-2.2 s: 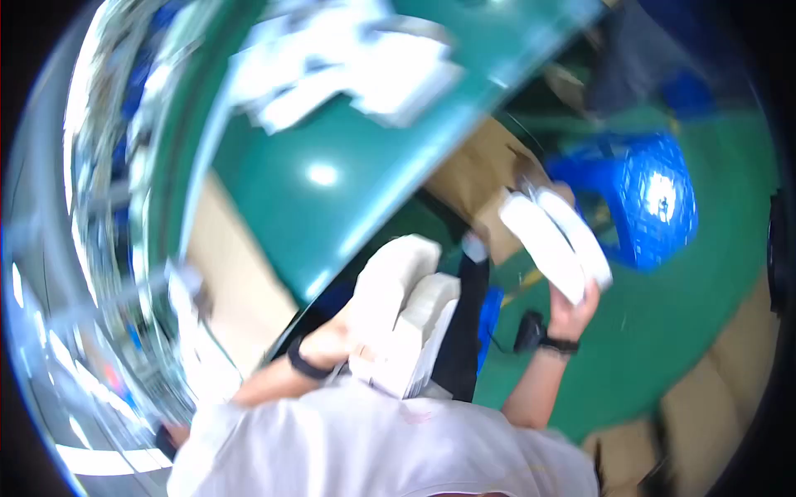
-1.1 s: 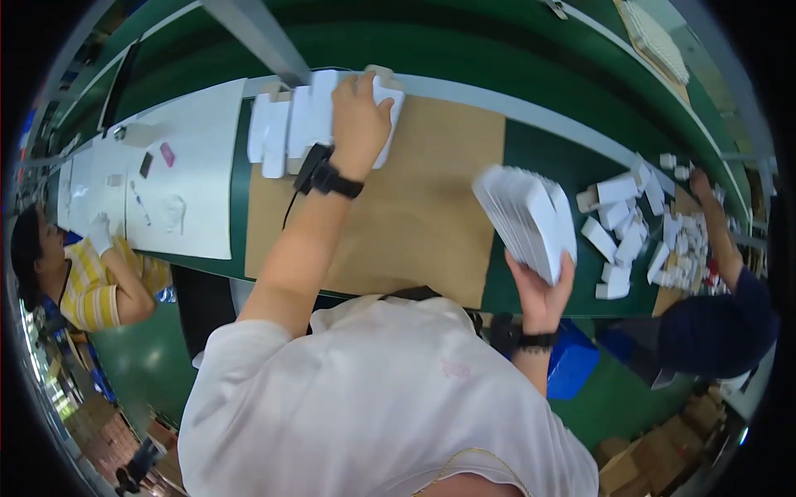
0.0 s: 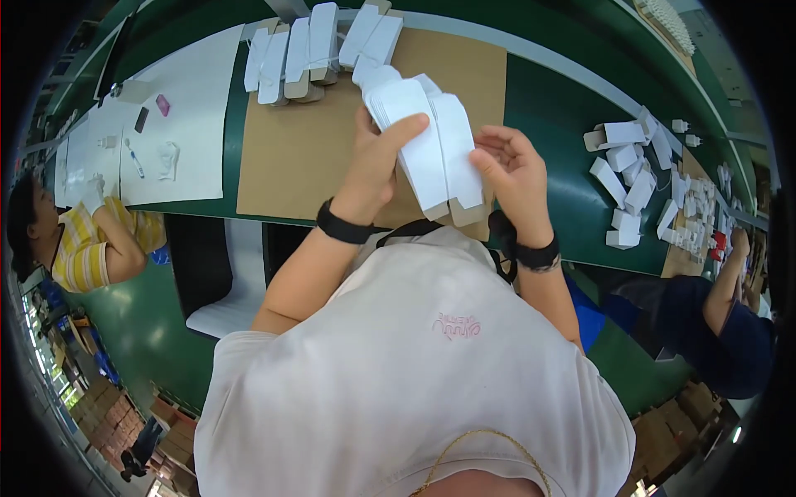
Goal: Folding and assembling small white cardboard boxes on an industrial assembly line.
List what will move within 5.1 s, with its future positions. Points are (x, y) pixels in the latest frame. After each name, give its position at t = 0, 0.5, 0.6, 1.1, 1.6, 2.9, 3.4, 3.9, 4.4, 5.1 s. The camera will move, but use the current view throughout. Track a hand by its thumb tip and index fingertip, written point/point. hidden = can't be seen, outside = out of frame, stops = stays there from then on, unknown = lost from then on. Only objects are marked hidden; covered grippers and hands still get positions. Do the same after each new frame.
stack of flat white box blanks: (425, 145) (442, 138) (434, 135) (442, 131) (446, 147) (454, 146) stops
thin white binding strap: hidden hidden hidden hidden (450, 166) (448, 148) (430, 145) (398, 193) (444, 154) (469, 129)
left hand: (421, 119)/(397, 94) (450, 123)/(427, 86) (443, 121)/(407, 85) (407, 131)/(444, 89) (412, 130)/(453, 121) (434, 159)/(440, 154) (436, 169)/(432, 161) (374, 205)/(374, 202) (445, 174)/(433, 133) (442, 177)/(435, 136)
right hand: (470, 157)/(486, 124) (457, 183)/(471, 116) (457, 176)/(477, 114) (460, 206)/(477, 115) (480, 204)/(505, 143) (456, 139)/(452, 127) (454, 144)/(447, 131) (453, 145)/(446, 133) (463, 147)/(459, 141) (474, 124)/(472, 126)

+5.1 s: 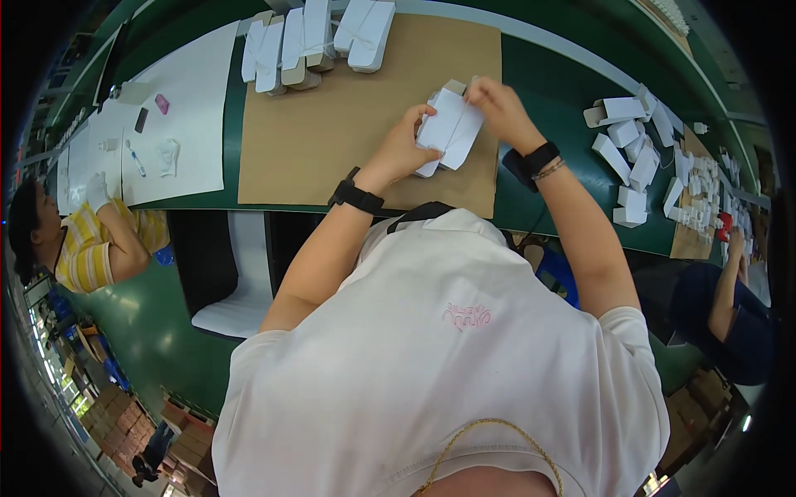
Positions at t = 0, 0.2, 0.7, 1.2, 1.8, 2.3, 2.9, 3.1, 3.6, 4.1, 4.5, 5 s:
stack of flat white box blanks: (449, 128) (464, 128) (464, 130) (447, 127) (402, 87) (387, 113) (407, 129) (477, 135) (469, 111) (448, 116) (452, 98) (452, 98)
thin white binding strap: (465, 106) (537, 59) (541, 80) (544, 101) (665, 278) (547, 286) hidden hidden hidden hidden hidden hidden
small white cardboard box: hidden hidden hidden hidden hidden hidden hidden hidden hidden (453, 117) (451, 104) (438, 113)
left hand: (440, 155)/(432, 115) (439, 152)/(433, 118) (474, 136)/(454, 112) (442, 124)/(443, 114) (361, 93)/(395, 77) (383, 94)/(378, 99) (408, 122)/(396, 120) (481, 142)/(469, 111) (473, 113)/(463, 90) (450, 114)/(408, 87) (443, 106)/(435, 109) (454, 133)/(421, 73)
right hand: (469, 101)/(468, 103) (537, 69)/(535, 70) (508, 112)/(502, 106) (531, 115)/(527, 105) (664, 324)/(664, 324) (538, 282)/(537, 280) (530, 267)/(536, 263) (570, 212)/(576, 197) (487, 115)/(487, 97) (468, 115)/(482, 114) (462, 108)/(470, 82) (449, 122)/(466, 117)

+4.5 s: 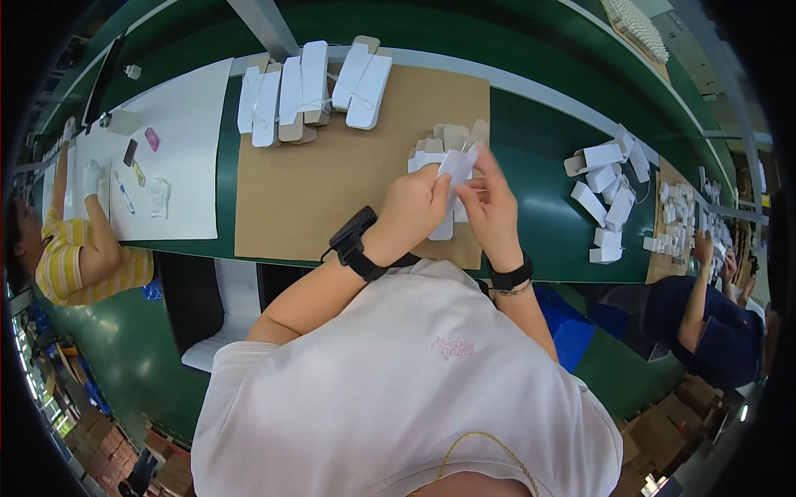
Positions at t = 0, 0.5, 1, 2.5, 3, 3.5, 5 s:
small white cardboard box: (455, 178) (445, 193) (474, 228) (459, 212) (460, 215) (628, 168) hidden
small white cardboard box: hidden hidden hidden hidden hidden (436, 184) (479, 224)
left hand: (447, 181)/(438, 182) (458, 211)/(428, 145) (490, 195)/(481, 171) (485, 226)/(460, 150) (476, 200)/(443, 146) (433, 174)/(409, 166) (503, 213)/(478, 175)
right hand: (465, 181)/(475, 154) (458, 205)/(472, 196) (490, 177)/(479, 189) (500, 186)/(477, 169) (489, 186)/(480, 158) (640, 188)/(641, 198) (517, 197)/(505, 185)

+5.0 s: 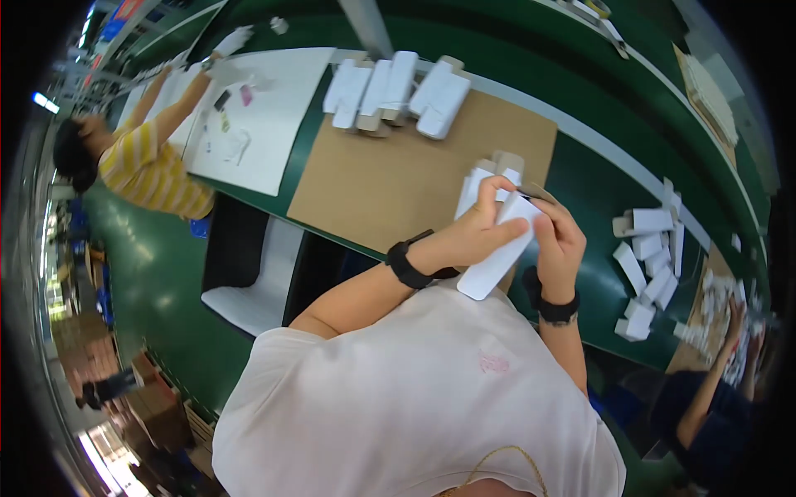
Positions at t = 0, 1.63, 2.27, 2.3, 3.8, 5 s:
small white cardboard box: (502, 240) (648, 208) hidden hidden hidden hidden
small white cardboard box: hidden (489, 195) (507, 195) (508, 199) (511, 232) (668, 233)
left hand: (524, 228)/(510, 190) (473, 203)/(454, 180) (509, 217)/(496, 201) (510, 220)/(498, 198) (522, 244)/(515, 184) (506, 220)/(498, 185)
right hand: (540, 214)/(532, 201) (582, 219)/(599, 204) (517, 205)/(522, 191) (518, 209)/(523, 197) (541, 212)/(533, 200) (510, 205)/(521, 210)

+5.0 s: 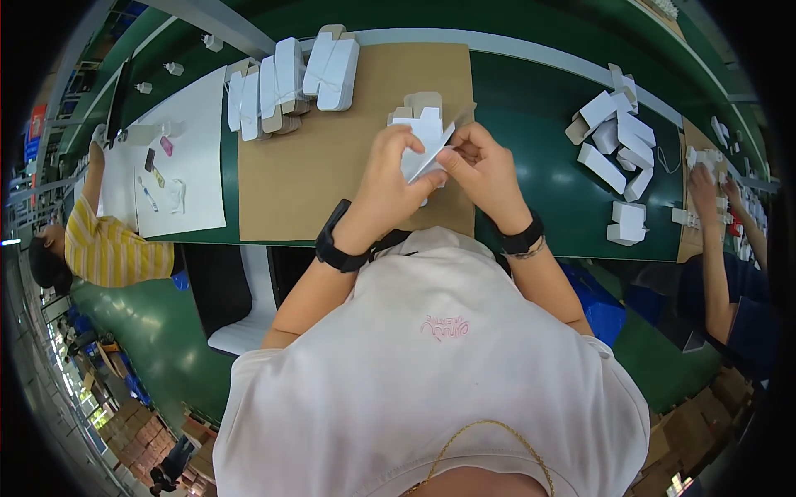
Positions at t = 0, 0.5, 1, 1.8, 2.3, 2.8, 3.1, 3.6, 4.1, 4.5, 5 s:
small white cardboard box: (435, 149) (418, 204) (407, 213) (652, 131) (634, 129) (634, 129) (634, 129) (634, 129) (634, 129) (634, 129) hidden
small white cardboard box: hidden hidden hidden (412, 153) (437, 155) (438, 185) (431, 188) (425, 187) (602, 142) hidden hidden
small white cardboard box: hidden hidden hidden hidden hidden hidden hidden hidden (410, 153) (429, 142) (409, 172)
left hand: (439, 171)/(418, 137) (444, 167)/(427, 136) (447, 189)/(428, 137) (409, 157)/(382, 142) (443, 166)/(420, 163) (455, 164)/(436, 126) (449, 163)/(429, 128) (453, 172)/(429, 125) (410, 159)/(389, 149) (430, 158)/(418, 157) (435, 175)/(413, 136)
right hand: (440, 154)/(454, 154) (452, 150)/(444, 152) (462, 155)/(450, 136) (650, 153)/(662, 156) (448, 155)/(454, 128) (461, 145)/(456, 139) (464, 150)/(458, 123) (460, 170)/(451, 140) (597, 135)/(612, 129) (433, 145)/(438, 117) (426, 157)/(435, 149)

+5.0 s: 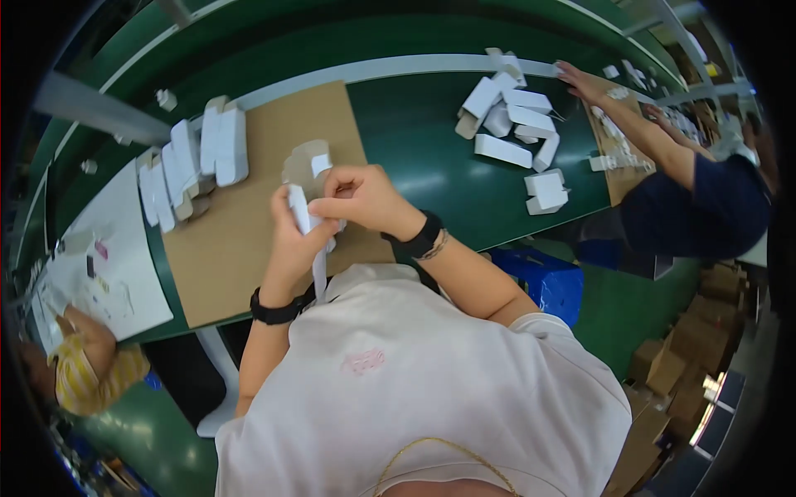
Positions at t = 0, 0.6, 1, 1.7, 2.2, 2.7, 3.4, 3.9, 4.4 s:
small white cardboard box: (311, 224) (331, 238) (331, 253) (363, 233) hidden hidden hidden hidden hidden
pile of folded white boxes: (512, 122) (512, 122) (512, 122) (512, 122) (522, 122) (562, 132) (573, 131) (576, 111) (578, 121)
left hand: (334, 220)/(306, 188) (324, 201)/(315, 182) (330, 215)/(319, 190) (356, 206)/(328, 173) (291, 205)/(253, 190) (272, 212)/(237, 202) (266, 202)/(231, 191) (259, 217)/(226, 211) (300, 217)/(256, 211)
right hand: (322, 205)/(328, 194) (342, 184)/(335, 186) (351, 208)/(343, 194) (386, 196)/(377, 154) (456, 149)/(471, 114) (531, 120)/(537, 104) (548, 168)/(581, 165) (503, 90)/(510, 68) (522, 90)/(526, 85)

